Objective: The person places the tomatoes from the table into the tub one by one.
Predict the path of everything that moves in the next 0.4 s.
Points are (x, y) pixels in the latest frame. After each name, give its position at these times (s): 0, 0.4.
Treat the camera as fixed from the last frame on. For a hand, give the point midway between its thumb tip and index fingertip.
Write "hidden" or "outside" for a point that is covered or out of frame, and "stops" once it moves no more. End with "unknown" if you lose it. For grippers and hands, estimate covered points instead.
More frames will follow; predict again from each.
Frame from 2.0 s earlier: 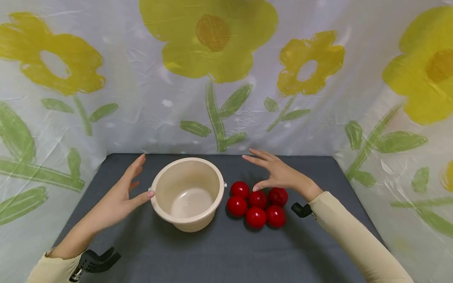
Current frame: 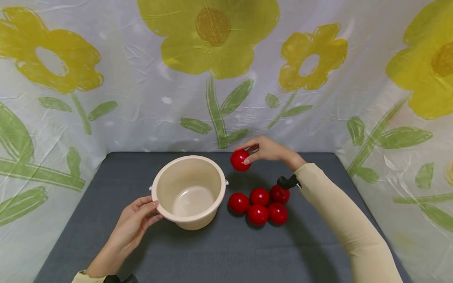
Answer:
red tomato: (240, 160) (216, 156)
right hand: (236, 156) (211, 152)

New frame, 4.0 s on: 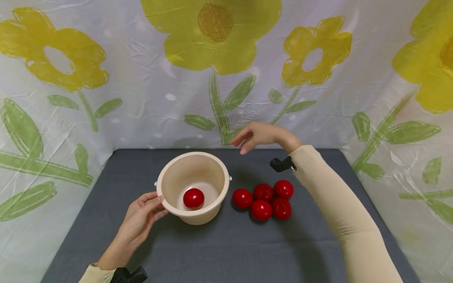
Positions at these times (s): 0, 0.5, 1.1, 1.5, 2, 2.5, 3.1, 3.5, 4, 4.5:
red tomato: (283, 189) (283, 189) (283, 190) (282, 175) (250, 151) (203, 153) (183, 174) (181, 183) (180, 187) (196, 189)
right hand: (233, 149) (268, 171) (275, 186) (275, 172) (242, 148) (195, 149) (173, 171) (170, 181) (169, 185) (173, 179)

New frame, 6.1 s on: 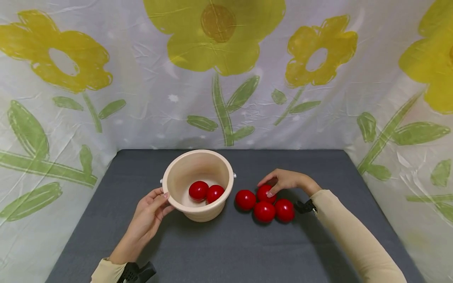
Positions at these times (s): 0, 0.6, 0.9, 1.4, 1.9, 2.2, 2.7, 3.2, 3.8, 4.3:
red tomato: (266, 193) (268, 173) (261, 159) (241, 150) (210, 154) (198, 160) (188, 173) (190, 195) stops
right hand: (258, 190) (261, 169) (254, 155) (233, 144) (202, 148) (188, 155) (178, 168) (178, 176) (183, 161) (228, 139)

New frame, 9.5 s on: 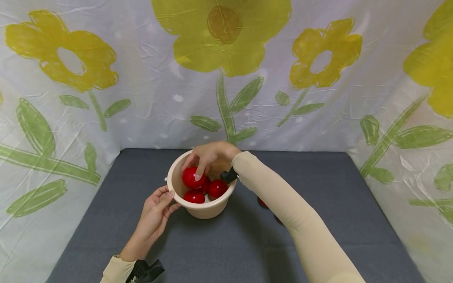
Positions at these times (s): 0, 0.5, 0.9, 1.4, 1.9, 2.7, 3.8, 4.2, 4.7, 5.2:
red tomato: (262, 203) (262, 203) (262, 203) (262, 203) (262, 203) (267, 198) (252, 154) (232, 149) (215, 154) (206, 164)
right hand: (185, 175) (185, 171) (186, 169) (199, 150) (241, 151) (259, 193) (243, 149) (225, 144) (206, 150) (195, 159)

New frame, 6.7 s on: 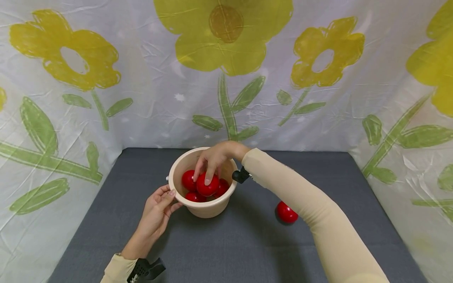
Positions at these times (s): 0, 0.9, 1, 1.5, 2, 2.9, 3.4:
red tomato: (207, 185) (214, 196) stops
red tomato: (287, 212) (287, 212) (287, 212) (287, 212) (287, 212) (287, 211) (287, 199)
right hand: (196, 182) (199, 176) (199, 171) (223, 155) (265, 177) (279, 208) (279, 195)

